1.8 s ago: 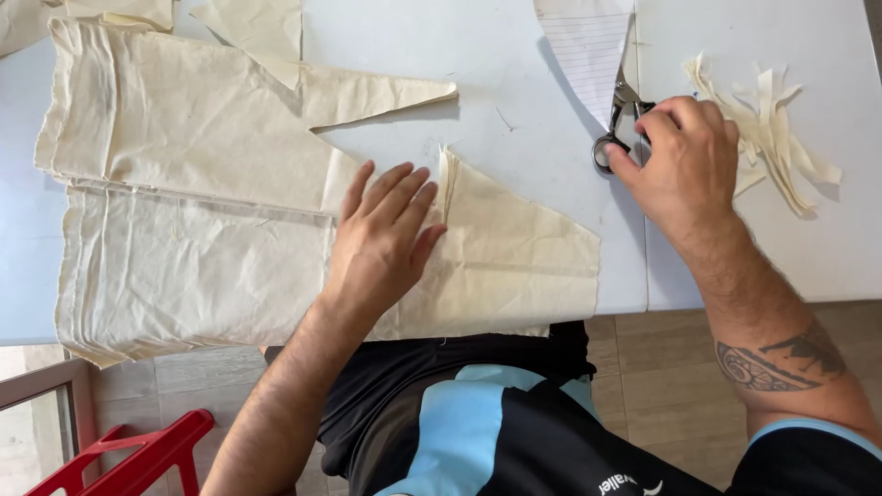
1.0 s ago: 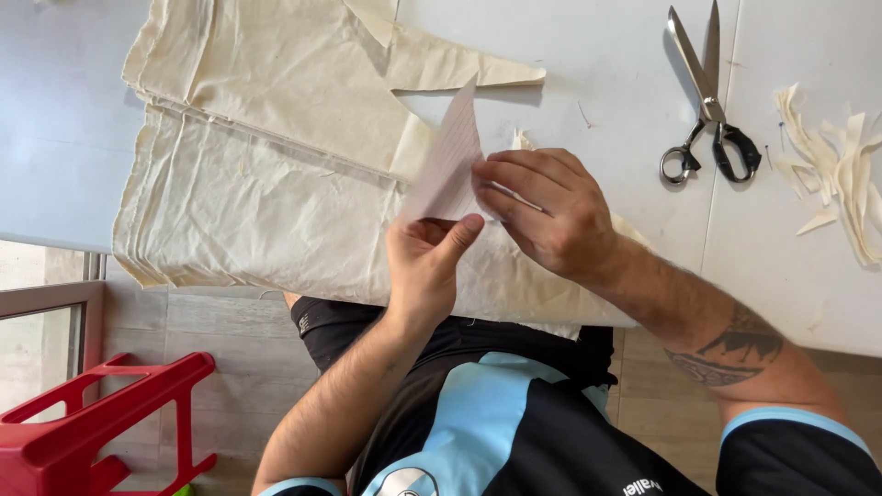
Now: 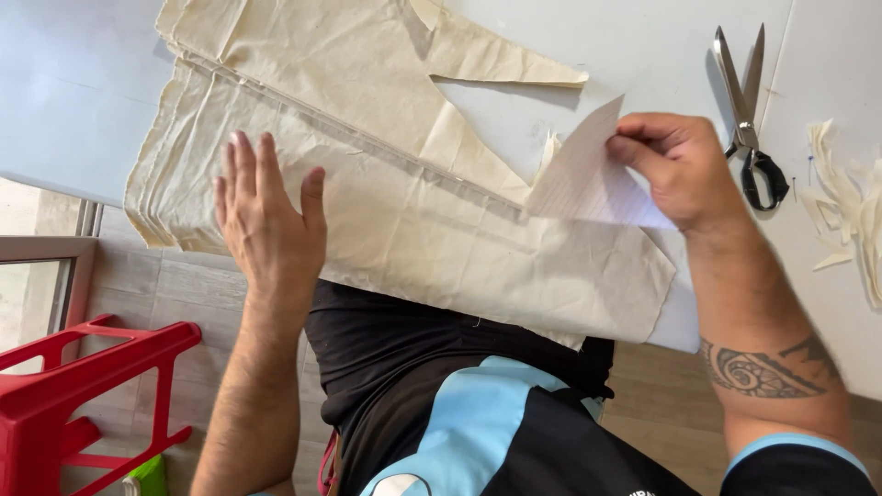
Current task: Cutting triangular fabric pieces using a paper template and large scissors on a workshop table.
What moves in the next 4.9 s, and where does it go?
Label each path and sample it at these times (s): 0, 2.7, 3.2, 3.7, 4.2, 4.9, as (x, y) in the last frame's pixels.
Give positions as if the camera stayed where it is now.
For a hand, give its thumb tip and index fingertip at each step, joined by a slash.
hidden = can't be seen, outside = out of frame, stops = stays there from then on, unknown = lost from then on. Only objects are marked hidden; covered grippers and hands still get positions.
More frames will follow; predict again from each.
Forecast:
triangular lined paper template: (593, 179) (658, 197) (644, 189) (656, 182) (496, 177) (482, 166)
large folded cream fabric: (358, 145) (358, 145) (376, 110) (406, 111) stops
cut cream fabric triangles: (425, 11) outside hidden hidden hidden hidden
left hand: (316, 167)/(263, 133) outside (452, 92)/outside (477, 127)/(451, 43) (442, 117)/(429, 60) (464, 170)/(434, 96)
right hand: (607, 144)/(598, 133) (709, 162)/(697, 156) (690, 162)/(690, 158) (702, 181)/(712, 170) (532, 185)/(569, 143) (498, 164)/(520, 148)

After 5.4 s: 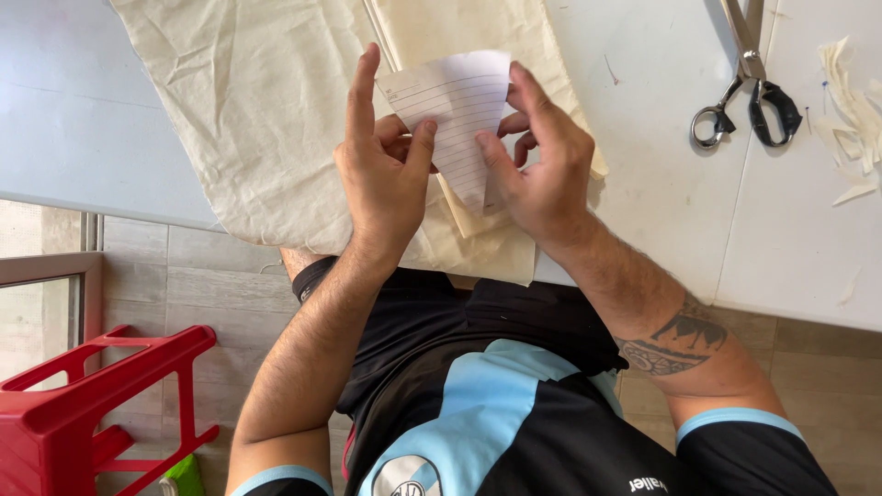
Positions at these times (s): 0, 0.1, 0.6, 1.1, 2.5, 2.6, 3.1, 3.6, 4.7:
triangular lined paper template: (455, 113) (457, 110) (454, 113) (448, 94) (417, 114) (420, 117) (460, 126) (447, 132) (448, 136)
left hand: (429, 122)/(369, 52) (426, 122)/(366, 56) (426, 119)/(384, 64) (450, 143)/(404, 104) (436, 121)/(422, 138) (434, 125)/(422, 136) (461, 152)/(443, 120) (417, 166)/(409, 152) (466, 195)/(442, 147)
right hand: (480, 130)/(516, 70) (493, 124)/(520, 71) (487, 126)/(507, 80) (489, 139)/(514, 83) (453, 173)/(470, 155) (487, 152)/(499, 124) (467, 96)/(477, 80) (453, 100)/(451, 70) (453, 104)/(449, 79)

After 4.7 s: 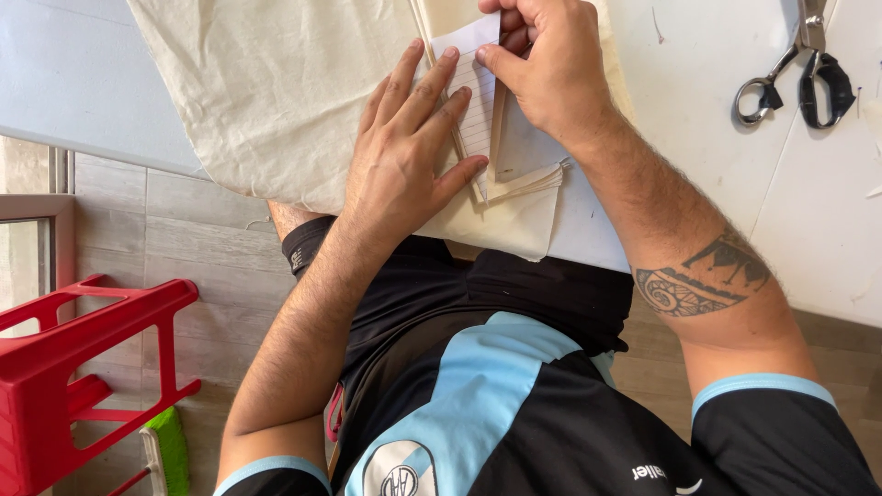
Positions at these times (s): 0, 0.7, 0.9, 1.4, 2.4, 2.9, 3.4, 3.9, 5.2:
triangular lined paper template: (471, 85) (472, 77) (470, 78) (471, 74) (472, 66) stops
large black-handled scissors: (810, 32) (810, 32) (810, 32) (810, 32) (810, 32) (810, 32) (810, 33) (811, 52) (668, 230)
right hand: (479, 48)/(479, 16) (478, 36)/(486, 11) (476, 33)/(483, 12) outside (527, 201)/(528, 201) (770, 97)/(807, 63) (765, 93)/(824, 51) (748, 115)/(804, 79) (691, 323)/(643, 256)

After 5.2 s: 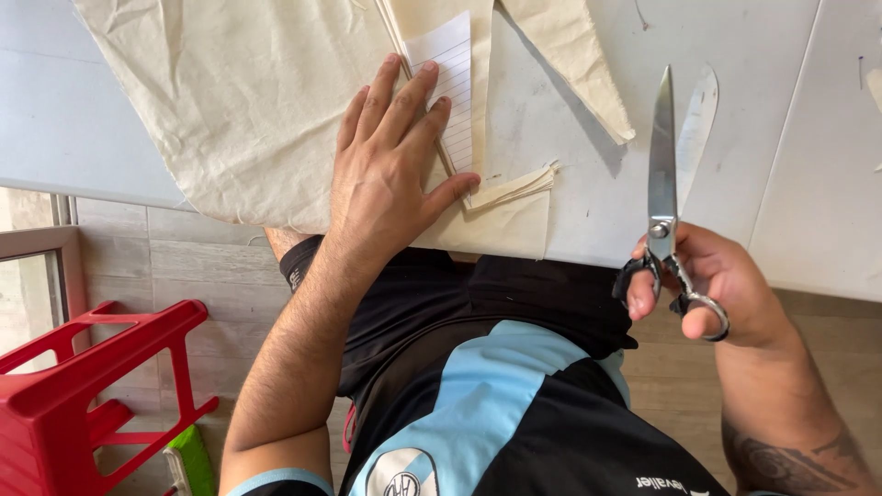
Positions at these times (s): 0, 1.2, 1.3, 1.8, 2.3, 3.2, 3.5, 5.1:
triangular lined paper template: (449, 76) (452, 74) (450, 75) (447, 70) (456, 85) (446, 88) (517, 185) (579, 44)
large black-handled scissors: (661, 234) (682, 248) (683, 246) (685, 240) (764, 141) (774, 142) stops
left hand: (476, 176)/(445, 106) (476, 172)/(449, 108) (479, 174)/(448, 108) (476, 161)/(449, 95) (439, 100)/(445, 104) (429, 82)/(423, 115) (517, 91)/(505, 128) unknown
right hand: (693, 329)/(640, 258) (686, 322)/(653, 270) (686, 321)/(654, 266) (690, 313)/(656, 264) (716, 200)/(782, 170) (693, 204)/(746, 175) (583, 238)/(611, 181) (610, 103)/(620, 112)

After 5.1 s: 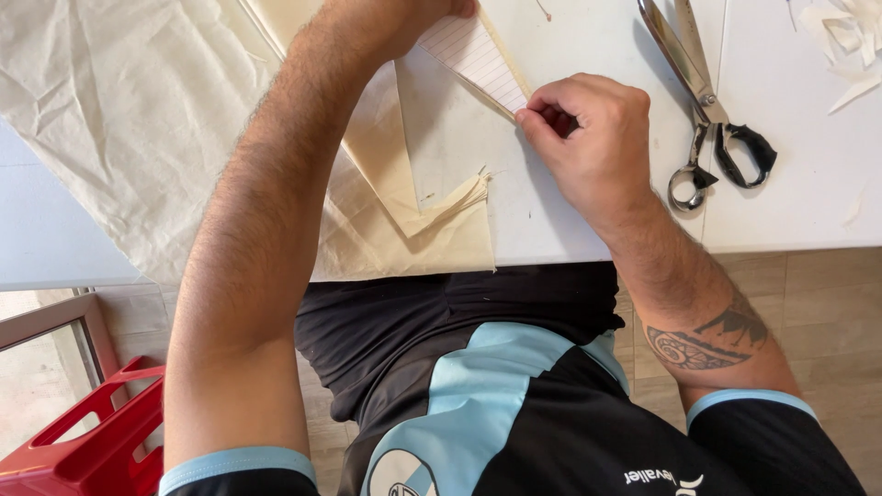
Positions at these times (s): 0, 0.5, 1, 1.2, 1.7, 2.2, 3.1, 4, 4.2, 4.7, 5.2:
triangular lined paper template: (475, 58) (478, 62) (484, 64) (489, 67) (500, 79) (496, 70) (468, 36) (467, 24) stops
right hand: (522, 108)/(533, 116) (498, 132)/(535, 104) (509, 126)/(533, 102) (513, 124)/(536, 102) (568, 86)/(560, 84) (527, 136)/(532, 115) (533, 126)/(533, 117) (711, 128)/(720, 114) (690, 175)/(724, 145) (685, 195)/(735, 146) (678, 196)/(745, 118)

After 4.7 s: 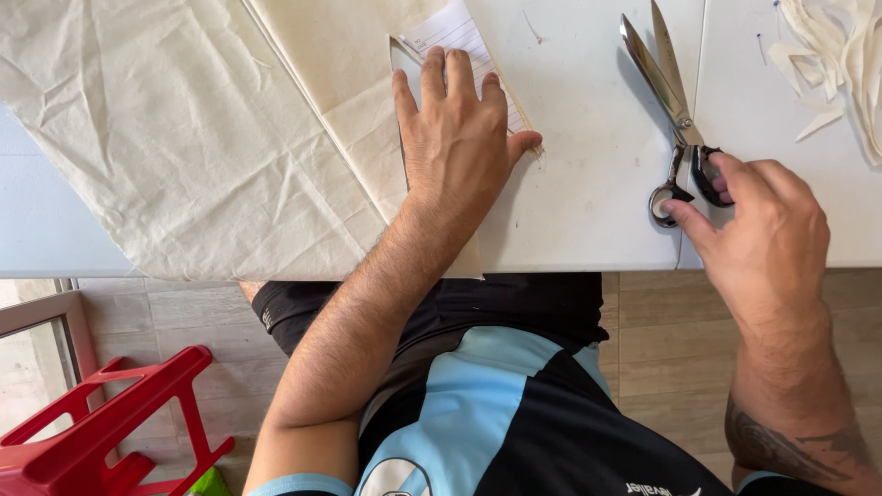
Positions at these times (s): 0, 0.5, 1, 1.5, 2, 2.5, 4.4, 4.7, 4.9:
triangular lined paper template: (459, 41) (461, 40) (460, 40) (508, 116) (510, 116) (508, 110) hidden hidden (241, 27)
large black-handled scissors: (686, 132) (686, 132) (684, 143) (636, 229) (614, 259) (616, 103) (666, 208) (655, 211) (657, 222)
left hand: (536, 143)/(482, 87) (538, 145)/(481, 87) (535, 145)/(484, 79) (496, 109)/(476, 87) (500, 106)/(507, 108) (493, 96)/(502, 101) unknown
right hand: (667, 211)/(714, 165) (660, 211)/(722, 140) (710, 210)/(706, 169) (642, 310)/(622, 251) (601, 371)/(608, 287) (559, 192)/(603, 149) (644, 278)/(642, 231) (653, 276)/(644, 243) (667, 285)/(656, 267)

